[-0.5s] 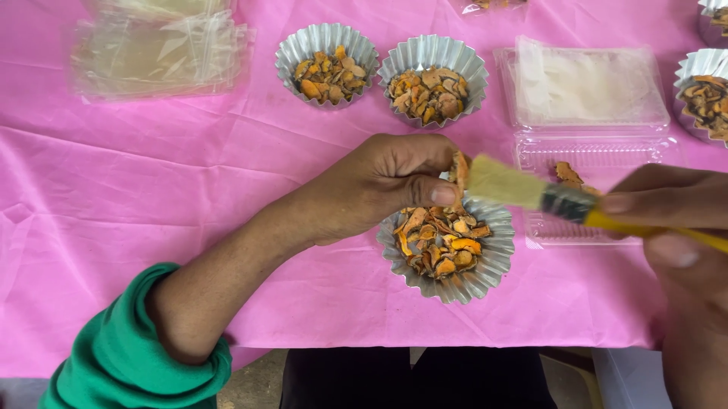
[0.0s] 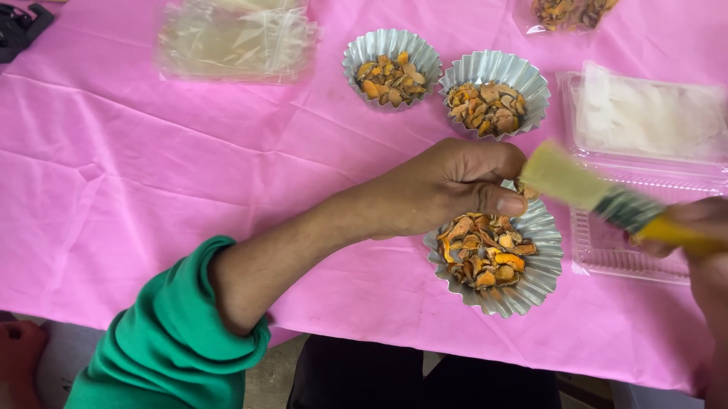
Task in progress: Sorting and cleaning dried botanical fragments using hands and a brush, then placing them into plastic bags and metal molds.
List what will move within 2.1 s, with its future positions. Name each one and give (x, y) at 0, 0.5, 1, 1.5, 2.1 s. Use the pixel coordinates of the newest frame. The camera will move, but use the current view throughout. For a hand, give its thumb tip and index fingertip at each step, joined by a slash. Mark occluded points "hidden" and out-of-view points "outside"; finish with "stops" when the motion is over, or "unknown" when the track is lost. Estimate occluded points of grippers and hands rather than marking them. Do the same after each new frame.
yellow-handled paintbrush: (643, 218) (640, 249) (682, 168) (598, 182) (600, 179)
dried orange root slice: (522, 187) (530, 173) (525, 167) (543, 203) (547, 210)
left hand: (522, 204)/(531, 202) (525, 193)/(506, 196) (535, 194)/(516, 193) (553, 224)/(537, 214) (537, 205)/(548, 213)
right hand: (692, 243)/(664, 242) (703, 285)/(660, 238) (687, 210)/(662, 193) (564, 211)/(563, 200) (570, 212)/(568, 193)

